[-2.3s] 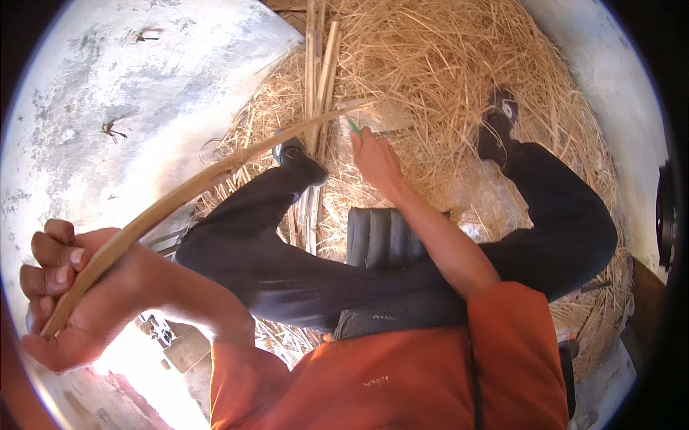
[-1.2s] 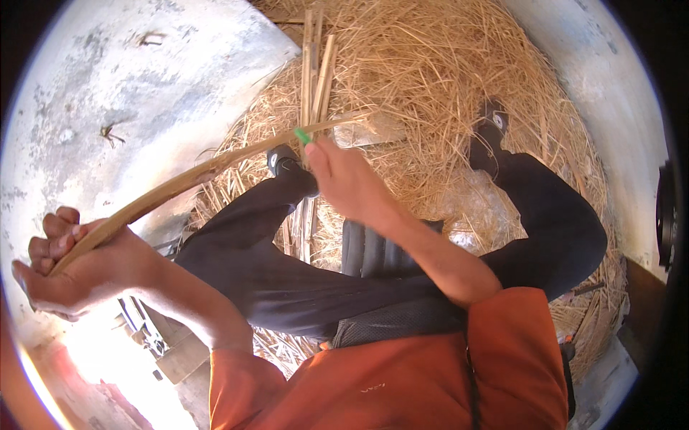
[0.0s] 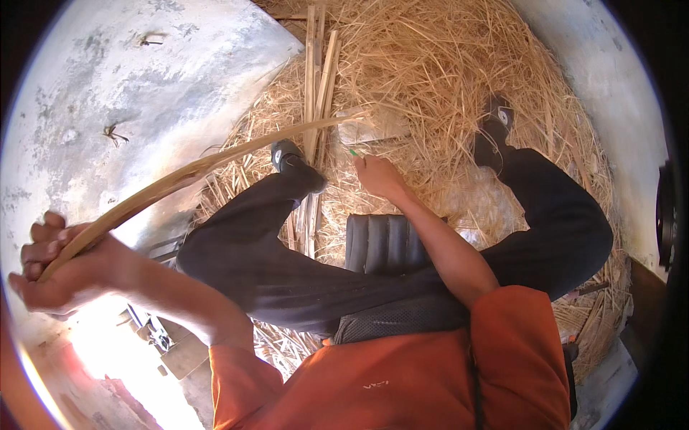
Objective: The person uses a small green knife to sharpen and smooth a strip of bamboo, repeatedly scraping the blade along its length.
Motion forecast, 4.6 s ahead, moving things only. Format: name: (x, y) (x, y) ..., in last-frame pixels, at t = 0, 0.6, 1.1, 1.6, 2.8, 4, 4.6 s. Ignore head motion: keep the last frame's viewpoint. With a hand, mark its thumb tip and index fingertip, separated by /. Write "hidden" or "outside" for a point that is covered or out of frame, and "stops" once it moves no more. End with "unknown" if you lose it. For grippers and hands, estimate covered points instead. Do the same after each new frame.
small green-handled knife: (352, 153) (356, 143) (378, 135) (374, 130) (334, 104) (341, 103) (324, 211)
pale bamboo strip: hidden hidden hidden (293, 171) (170, 154) (193, 161) (269, 235)
left hand: (22, 286)/(41, 282) (98, 272)/(83, 280) (310, 220)/(296, 217) (260, 282)/(251, 277) (33, 188)/(37, 144) unknown
right hand: (355, 157)/(363, 170) (360, 147)/(369, 156) (380, 141)/(389, 150) (377, 136)/(385, 148) (318, 158)/(328, 121) (331, 129)/(346, 119) (345, 243)/(350, 247)

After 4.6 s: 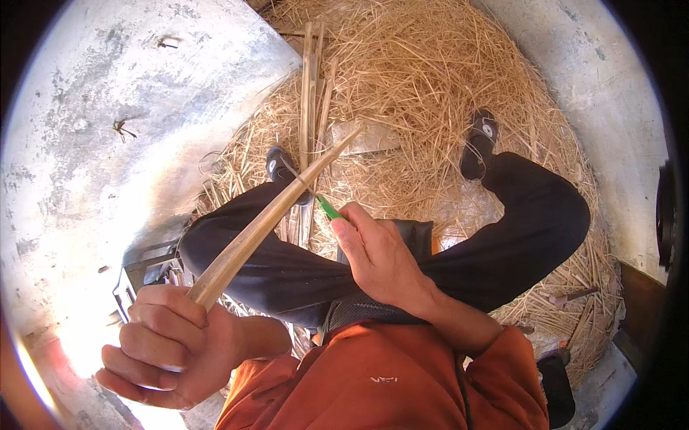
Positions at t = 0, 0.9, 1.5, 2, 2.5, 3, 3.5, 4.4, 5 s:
small green-handled knife: (321, 200) (320, 233) (335, 211) (343, 195) (368, 195) (302, 259) (305, 266) (324, 234) (309, 267)
pale bamboo strip: (278, 207) (282, 239) (295, 258) (295, 239) (282, 228) (271, 253) (279, 291) (287, 317) (275, 282)
left hand: (102, 392)/(151, 388) (138, 379)/(193, 376) (137, 382)/(207, 380) (133, 381)/(196, 379) (130, 373)/(187, 368) (154, 381)/(218, 378) (171, 385)/(226, 384) (176, 395)/(226, 399) (180, 377)/(218, 388)
right hand: (338, 226)/(342, 233) (330, 253)/(343, 251) (344, 235)/(357, 238) (347, 220)/(357, 222) (372, 212)/(379, 219) (310, 291)/(332, 281) (310, 291)/(333, 282) (345, 251)/(361, 246) (320, 298)/(345, 289)

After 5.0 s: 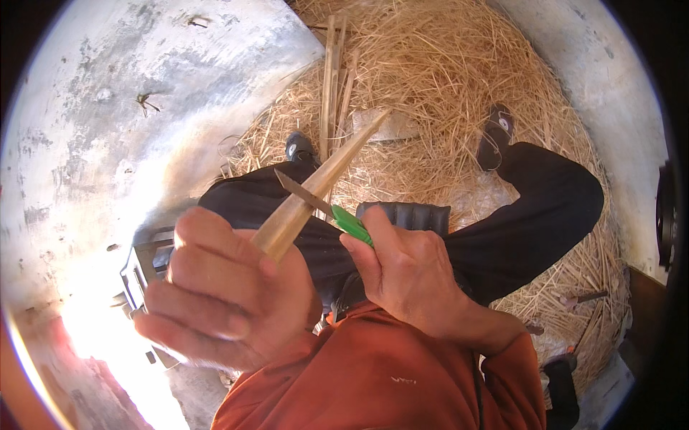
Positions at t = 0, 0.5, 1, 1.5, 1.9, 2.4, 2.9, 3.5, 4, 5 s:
small green-handled knife: (337, 214) (397, 172) (358, 193) (363, 184) (322, 195) (377, 173) (371, 163) (414, 155) (343, 193) (446, 161)
pale bamboo strip: (314, 189) (319, 208) (305, 172) (325, 172) (315, 165) hidden hidden hidden hidden (342, 177)
left hand: (183, 295)/(226, 323) (189, 305)/(237, 327) (140, 288)/(209, 308) (157, 338)/(232, 314) (124, 287)/(198, 289) unknown
right hand: (347, 246)/(373, 241) (389, 197)/(403, 199) (375, 239)/(376, 201) (368, 222)/(381, 211) (353, 233)/(372, 223) (386, 206)/(399, 201) (379, 188)/(394, 187) (407, 173)/(417, 168) (356, 230)/(370, 220) (414, 166)/(420, 162)

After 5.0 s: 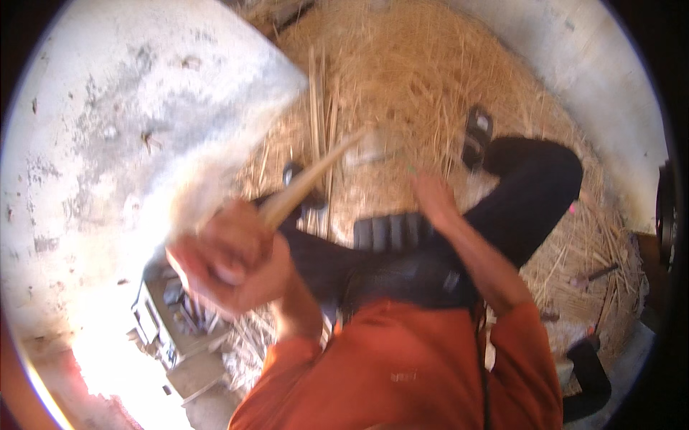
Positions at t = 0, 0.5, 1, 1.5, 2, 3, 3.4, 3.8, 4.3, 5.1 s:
small green-handled knife: (415, 172) (316, 221) (330, 194) (360, 166) (311, 165) (304, 191) (359, 172) (313, 182) (327, 171) (301, 188)
pale bamboo strip: (303, 185) (284, 166) (302, 157) (295, 155) (281, 146) (272, 161) (284, 152) (278, 151) (282, 153) (279, 161)
left hand: (154, 260)/(209, 276) (186, 232)/(245, 231) (197, 236)/(251, 233) (192, 217)/(241, 223) (167, 185)/(206, 205) (183, 214)/(224, 232) (188, 213)/(237, 228) (179, 233)/(229, 219) (186, 219)/(240, 226) (180, 219)/(229, 234)
right hand: (386, 182)/(392, 177) (323, 237)/(338, 233) (331, 209)/(345, 210) (361, 173)/(375, 180) (322, 173)/(339, 179) (306, 204)/(323, 208) (352, 181)/(365, 189) (314, 196)/(330, 199) (324, 184)/(341, 189) (303, 198)/(325, 205)

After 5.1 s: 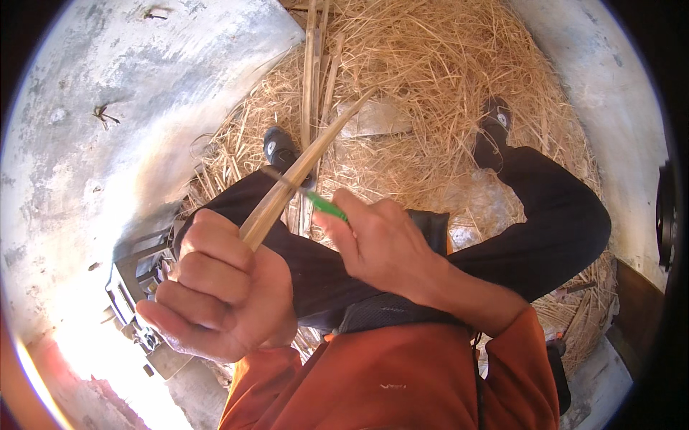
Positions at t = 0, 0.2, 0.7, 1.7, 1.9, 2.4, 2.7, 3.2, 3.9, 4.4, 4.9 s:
small green-handled knife: (313, 197) (350, 157) (375, 130) (345, 148) (347, 152) (380, 135) (381, 129) (331, 191) (370, 146) (333, 187) (349, 174)
pale bamboo strip: (292, 178) (307, 179) (322, 176) (305, 168) (309, 181) (319, 174) (302, 163) (295, 178) (281, 174) (277, 171) (306, 196)
left hand: (138, 308)/(220, 316) (161, 314)/(245, 321) (159, 301)/(239, 318) (137, 291)/(219, 310) (149, 289)/(225, 310) (145, 293)/(226, 313) (140, 284)/(208, 306) (144, 298)/(225, 309) (127, 337)/(199, 284) (109, 329)/(186, 298) (167, 393)/(228, 320)
right hand: (319, 219)/(344, 221) (354, 174)/(371, 182) (377, 137)/(389, 152) (351, 166)/(367, 173) (345, 167)/(361, 174) (371, 151)/(384, 160) (383, 143)/(391, 154) (336, 209)/(350, 209) (376, 164)/(380, 179) (340, 212)/(351, 208) (350, 191)/(365, 194)

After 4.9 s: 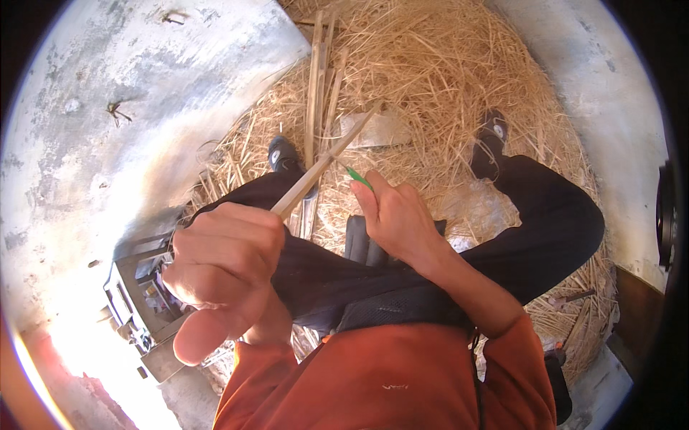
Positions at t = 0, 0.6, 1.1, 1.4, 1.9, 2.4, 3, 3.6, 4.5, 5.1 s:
small green-handled knife: (351, 172) (350, 159) (376, 148) (358, 138) (474, 159) (347, 167) (358, 160) (353, 148) (389, 131) (383, 103)
pale bamboo strip: (314, 173) (330, 168) (317, 158) (320, 162) (309, 165) (299, 181) (319, 175) (315, 167) (299, 145) (309, 155)
left hand: (164, 352)/(233, 289) (161, 348)/(253, 295) (131, 312)/(238, 284) (133, 298)/(234, 282) (164, 292)/(239, 279) (198, 275)/(245, 279) (195, 275)/(245, 282) (180, 262)/(227, 275) (132, 221)/(172, 249) (133, 260)/(160, 262)
right hand: (352, 188)/(366, 192) (357, 172)/(368, 174) (381, 155)/(386, 172) (368, 148)/(378, 159) (448, 173)/(422, 183) (349, 185)/(364, 189) (355, 175)/(368, 180) (365, 154)/(376, 165) (384, 140)/(390, 153) (386, 106)/(393, 117)

